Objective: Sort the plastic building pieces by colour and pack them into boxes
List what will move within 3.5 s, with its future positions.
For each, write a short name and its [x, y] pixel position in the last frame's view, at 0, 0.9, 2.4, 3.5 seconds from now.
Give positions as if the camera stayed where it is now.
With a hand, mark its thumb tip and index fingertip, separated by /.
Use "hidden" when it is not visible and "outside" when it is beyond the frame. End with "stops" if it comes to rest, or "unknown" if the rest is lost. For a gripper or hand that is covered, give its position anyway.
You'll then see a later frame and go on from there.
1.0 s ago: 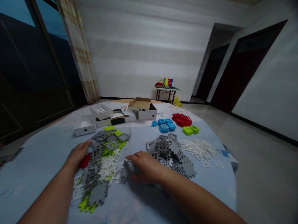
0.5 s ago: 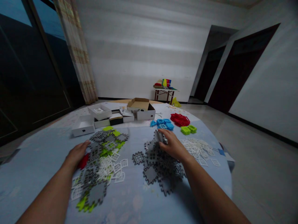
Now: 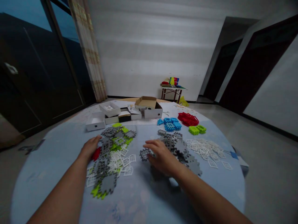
right hand: [149, 155]/[143, 147] [124, 167]/[121, 164] [142, 149]/[136, 146] [127, 167]/[123, 160]

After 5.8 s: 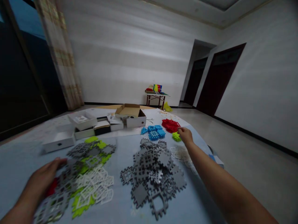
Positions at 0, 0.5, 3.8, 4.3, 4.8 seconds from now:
white window frame piece: hidden [105, 199] [107, 197] [168, 142] hidden
left hand: [59, 158]/[65, 162] [59, 161]/[66, 164] [66, 160]/[72, 162] unknown
right hand: [178, 130]/[176, 128] [116, 164]/[112, 160] [108, 188]/[107, 190] [166, 140]/[163, 139] [172, 146]/[169, 141]

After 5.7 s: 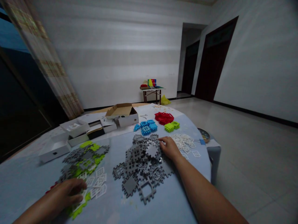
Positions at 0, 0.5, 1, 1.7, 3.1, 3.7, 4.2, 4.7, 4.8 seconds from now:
white window frame piece: hidden [87, 182] [132, 134] hidden hidden hidden hidden hidden hidden
white window frame piece: hidden hidden hidden hidden [103, 160] [152, 133] hidden hidden hidden
right hand: [160, 143]/[158, 140] [160, 142]/[158, 140] [161, 144]/[158, 141] [158, 141]/[155, 139] [154, 151]/[148, 148] [165, 160]/[161, 160] [157, 151]/[154, 150] [161, 138]/[157, 137] [160, 139]/[157, 137]

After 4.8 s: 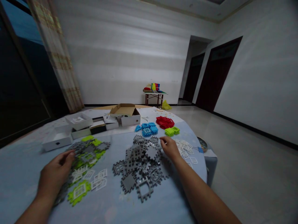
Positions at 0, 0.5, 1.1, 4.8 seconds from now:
white window frame piece: hidden [101, 176] [102, 176] [170, 138]
left hand: [75, 155]/[75, 152] [59, 161]/[62, 157] [50, 163]/[53, 160] unknown
right hand: [162, 141]/[159, 139] [133, 151]/[129, 149] [103, 175]/[97, 170] [169, 137]/[167, 135]

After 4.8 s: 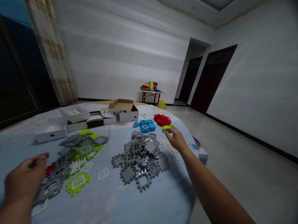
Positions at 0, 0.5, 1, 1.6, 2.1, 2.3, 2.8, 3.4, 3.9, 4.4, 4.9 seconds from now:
lime green toothed tile: [78, 183] [78, 183] [78, 183] [78, 183] [78, 183] [78, 183] hidden hidden [102, 179] stops
white lattice window piece: [103, 174] [103, 174] [103, 176] [164, 133] hidden hidden hidden hidden hidden hidden hidden
grey lattice toothed tile: [50, 189] [50, 189] [50, 189] [50, 189] [50, 189] [50, 189] [59, 190] [69, 191] [103, 168] [100, 173] [135, 139]
right hand: [167, 133]/[165, 131] [106, 171]/[103, 167] [102, 178]/[101, 175] [166, 132]/[162, 132] [156, 136]/[153, 135] [134, 145]/[129, 144] [74, 193]/[74, 180] [56, 211]/[60, 194] [105, 167]/[99, 161] [103, 175]/[100, 163] [132, 138]/[130, 136]

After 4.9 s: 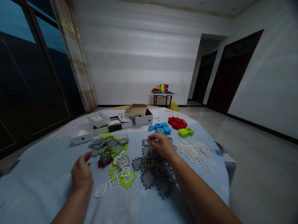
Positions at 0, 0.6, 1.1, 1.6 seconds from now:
right hand: [150, 142]/[147, 139] [142, 153]/[140, 148] [122, 182]/[123, 181] [135, 167]/[135, 167]

